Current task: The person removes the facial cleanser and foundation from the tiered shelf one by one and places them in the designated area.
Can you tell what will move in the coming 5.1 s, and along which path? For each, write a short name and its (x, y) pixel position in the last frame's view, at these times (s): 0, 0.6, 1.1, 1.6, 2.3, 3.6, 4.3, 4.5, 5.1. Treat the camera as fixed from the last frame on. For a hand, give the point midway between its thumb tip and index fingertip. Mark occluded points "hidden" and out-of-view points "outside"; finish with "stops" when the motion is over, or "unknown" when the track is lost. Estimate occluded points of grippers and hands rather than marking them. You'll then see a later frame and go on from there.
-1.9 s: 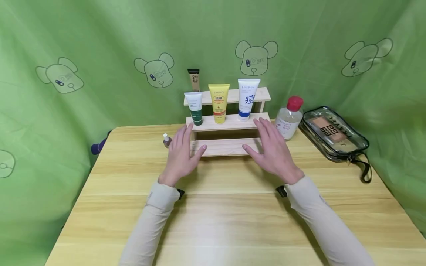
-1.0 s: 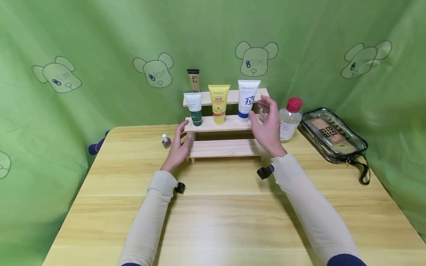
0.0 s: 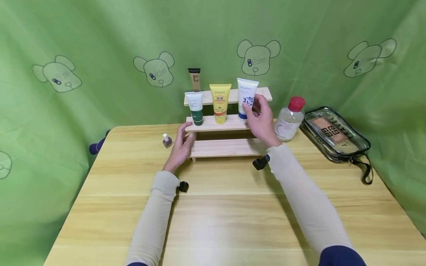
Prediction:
white and blue facial cleanser tube: (246, 98) (264, 106) (279, 125) (285, 143) (283, 159) (279, 170) stops
right hand: (256, 100) (273, 104) (290, 122) (296, 139) (294, 152) (291, 156) (290, 143) (286, 137) (266, 120)

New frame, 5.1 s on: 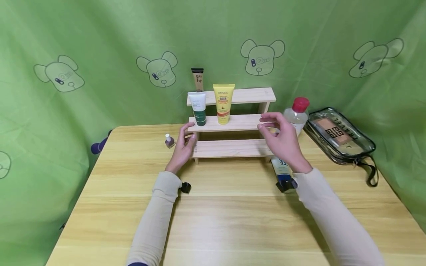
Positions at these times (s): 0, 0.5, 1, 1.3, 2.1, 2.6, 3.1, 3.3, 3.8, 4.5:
yellow facial cleanser tube: (224, 103) (224, 103) (224, 103) (224, 103) (224, 105) (225, 106) (228, 108) (230, 111) (242, 118) (257, 123)
right hand: (270, 121) (256, 109) (244, 102) (238, 103) (234, 105) (234, 106) (237, 109) (240, 111) (252, 118) (266, 122)

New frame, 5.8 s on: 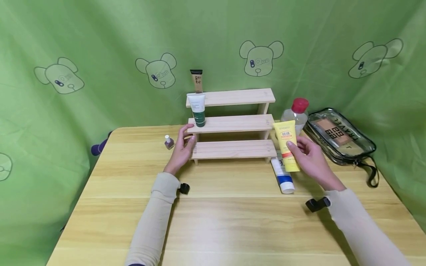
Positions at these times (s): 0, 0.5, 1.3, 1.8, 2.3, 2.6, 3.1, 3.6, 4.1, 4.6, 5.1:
yellow facial cleanser tube: (288, 146) (295, 157) (296, 166) (296, 169) (290, 167) stops
right hand: (298, 141) (305, 151) (308, 159) (311, 159) (311, 156) (304, 149) (283, 140) (262, 129) (245, 119) (230, 115) (220, 113)

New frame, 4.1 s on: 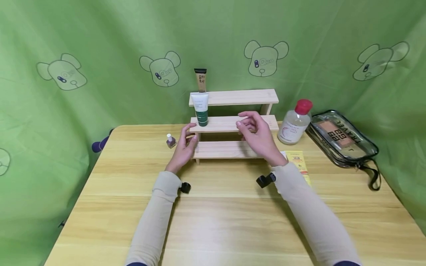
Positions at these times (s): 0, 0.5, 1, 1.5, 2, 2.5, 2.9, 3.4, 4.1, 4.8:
white and green facial cleanser tube: (201, 109) (201, 109) (201, 109) (201, 109) (201, 109) (201, 109) (202, 110) (206, 108) (231, 112) (270, 123)
right hand: (248, 119) (233, 115) (223, 113) (214, 110) (212, 109) (210, 109) (211, 109) (215, 107) (240, 113) (277, 125)

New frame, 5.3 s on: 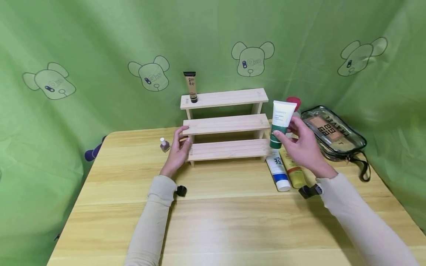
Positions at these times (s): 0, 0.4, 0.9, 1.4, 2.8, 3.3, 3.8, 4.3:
white and green facial cleanser tube: (280, 125) (291, 131) (298, 142) (305, 150) (307, 167) stops
right hand: (287, 125) (298, 132) (305, 140) (313, 146) (319, 157) (318, 149) (304, 140) (288, 130)

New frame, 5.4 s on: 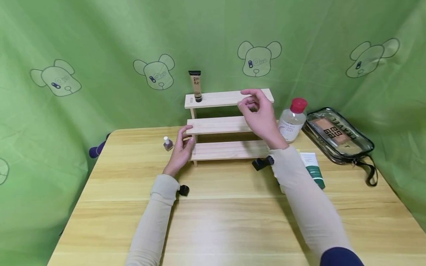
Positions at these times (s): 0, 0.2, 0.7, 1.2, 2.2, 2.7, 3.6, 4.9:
beige foundation tube with black cap: (196, 86) (196, 86) (196, 86) (196, 86) (196, 85) (203, 85) (211, 88) (239, 111)
right hand: (251, 99) (240, 95) (221, 89) (211, 86) (208, 84) (213, 83) (220, 89) (248, 110)

